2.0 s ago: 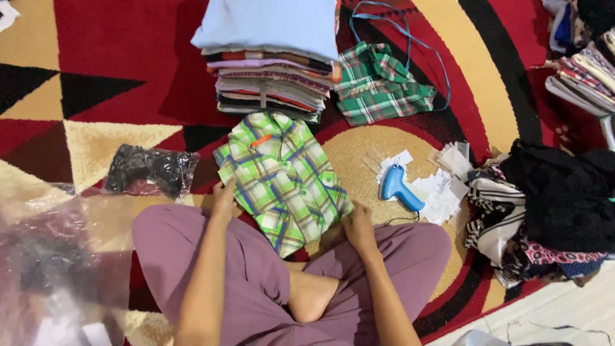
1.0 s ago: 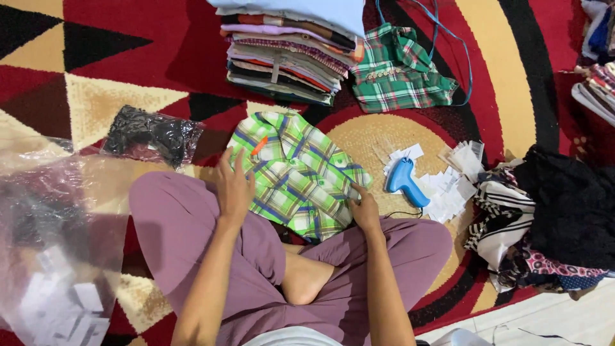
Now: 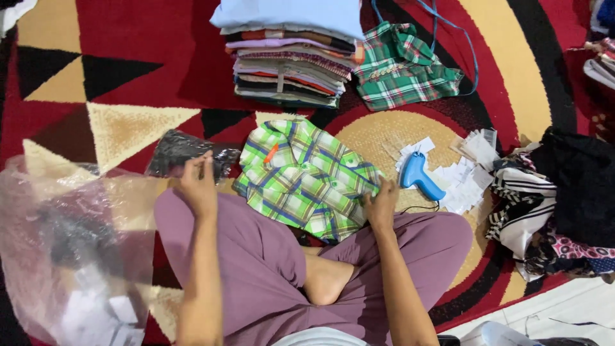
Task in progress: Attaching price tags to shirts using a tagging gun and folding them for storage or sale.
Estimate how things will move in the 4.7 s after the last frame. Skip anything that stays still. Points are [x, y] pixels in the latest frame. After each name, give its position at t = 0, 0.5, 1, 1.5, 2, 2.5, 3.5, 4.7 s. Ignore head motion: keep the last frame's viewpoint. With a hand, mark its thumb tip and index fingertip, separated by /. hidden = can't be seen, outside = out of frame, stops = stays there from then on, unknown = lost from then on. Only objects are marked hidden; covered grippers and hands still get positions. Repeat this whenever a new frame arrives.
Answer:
left hand: [211, 159]/[209, 161] [257, 198]/[256, 194] [227, 174]/[231, 167] [217, 162]/[223, 161] [219, 166]/[219, 159] [233, 168]/[233, 165] [230, 170]/[228, 169] [231, 173]/[229, 171]
right hand: [370, 193]/[381, 176] [256, 179]/[250, 189] [244, 164]/[240, 168] [251, 178]/[247, 178] [261, 177]/[255, 177] [251, 176]/[248, 177] [267, 172]/[260, 176] [264, 176]/[255, 175]

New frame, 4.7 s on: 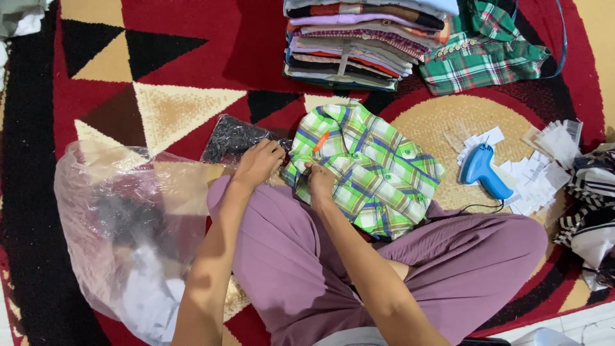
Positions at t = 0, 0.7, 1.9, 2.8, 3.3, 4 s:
right hand: [316, 165]/[305, 164] [312, 172]/[303, 169] [303, 184]/[295, 186] [298, 186]/[291, 182] [311, 188]/[303, 184] [291, 177]/[292, 165]

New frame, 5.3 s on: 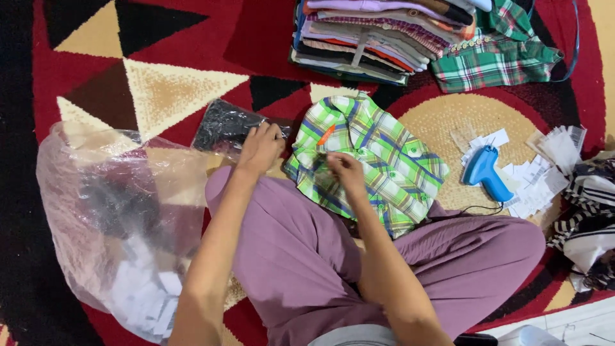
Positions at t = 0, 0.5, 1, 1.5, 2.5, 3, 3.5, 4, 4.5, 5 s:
blue tagging gun: [484, 171] [484, 171] [484, 171] [484, 171] [484, 171] [484, 171] [478, 161] [485, 219] [482, 277] [492, 293]
white barcode price tag: hidden hidden hidden hidden [543, 168] [457, 188] [407, 188] [416, 195] [420, 195] [413, 201]
thin black tag string: [323, 154] [389, 195] [422, 199] [466, 200] hidden hidden hidden hidden hidden hidden
left hand: [282, 149]/[278, 148] [303, 157]/[311, 149] [412, 233]/[412, 221] [398, 216]/[402, 212] [399, 187]/[396, 175] [455, 188]/[447, 185] [400, 191]/[397, 191] [412, 194]/[404, 182] [411, 205]/[413, 183] [414, 206]/[411, 186]
right hand: [328, 158]/[329, 156] [401, 197]/[398, 185] [433, 203]/[430, 194] [478, 205]/[475, 198] [543, 169]/[555, 168] [464, 198]/[468, 184] [480, 176]/[490, 161] [471, 218]/[462, 195] [429, 254]/[423, 221] [425, 257]/[424, 219]

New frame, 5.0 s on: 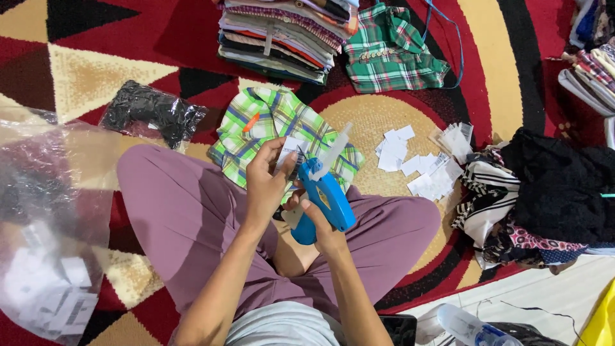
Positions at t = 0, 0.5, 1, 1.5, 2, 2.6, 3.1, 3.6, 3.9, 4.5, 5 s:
blue tagging gun: [323, 199] [317, 201] [316, 203] [332, 199] [319, 200] [400, 158] [399, 166] stops
white barcode price tag: [292, 153] [292, 151] [295, 152] hidden hidden [268, 157] [270, 157] [277, 165] [283, 166] [303, 168] [309, 171]
thin black tag string: hidden hidden hidden hidden hidden hidden hidden hidden [305, 157] [301, 168] [306, 176]
left hand: [292, 156]/[290, 140] [289, 154]/[286, 144] [287, 152]/[288, 152] [307, 164]/[309, 156] [296, 161]/[292, 165] [256, 150]/[258, 147] [260, 149]/[261, 147] [268, 157]/[264, 154] [276, 156]/[272, 155] [296, 168]/[301, 164] [300, 174]/[308, 176]
right hand: [300, 199]/[306, 172] [292, 202]/[296, 178] [291, 205]/[292, 188] [302, 197]/[301, 187] [291, 203]/[292, 190] [396, 173]/[410, 163] [377, 168]/[387, 156] [287, 175]/[287, 172] [308, 160]/[305, 158] [306, 170]/[301, 172] [312, 176]/[309, 179]

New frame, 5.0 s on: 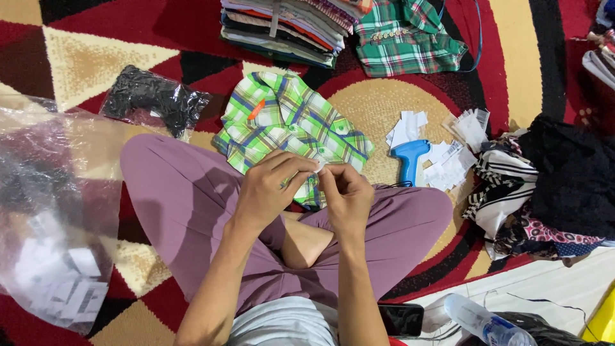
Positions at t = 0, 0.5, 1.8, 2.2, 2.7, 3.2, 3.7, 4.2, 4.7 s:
white barcode price tag: [319, 164] [326, 182] [301, 203] [305, 203] [309, 200] [317, 193] hidden hidden hidden
thin black tag string: [316, 169] [324, 182] [299, 187] [299, 183] [298, 179] [295, 176] [295, 155] [298, 134] [292, 136]
left hand: [310, 167]/[318, 170] [320, 187]/[321, 189] [291, 194]/[298, 190] [292, 190]/[297, 186] [289, 182]/[292, 180] [273, 169]/[274, 170] [292, 157]/[293, 154] [295, 137]/[284, 126] [284, 129]/[287, 136]
right hand: [322, 169]/[319, 172] [324, 180]/[322, 187] [312, 181]/[303, 195] [305, 189]/[301, 185] [309, 185]/[309, 180] [315, 187]/[314, 183] [297, 160]/[296, 154] [305, 134]/[303, 136] [302, 135]/[299, 137]

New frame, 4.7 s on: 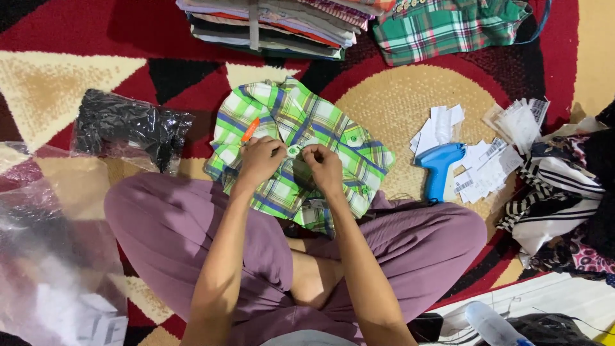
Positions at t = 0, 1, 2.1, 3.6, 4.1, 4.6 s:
white barcode price tag: hidden hidden [304, 199] [311, 192] [305, 191] [314, 155]
left hand: [284, 147]/[288, 151] [286, 145]/[288, 147] [289, 152]/[286, 149] [289, 146]/[292, 143] [277, 136]/[277, 134] [283, 140]/[282, 137]
right hand: [306, 151]/[302, 152] [297, 146]/[301, 147] [302, 151]/[299, 161] [294, 149]/[294, 152] [331, 187]/[316, 176] [319, 166]/[317, 158]

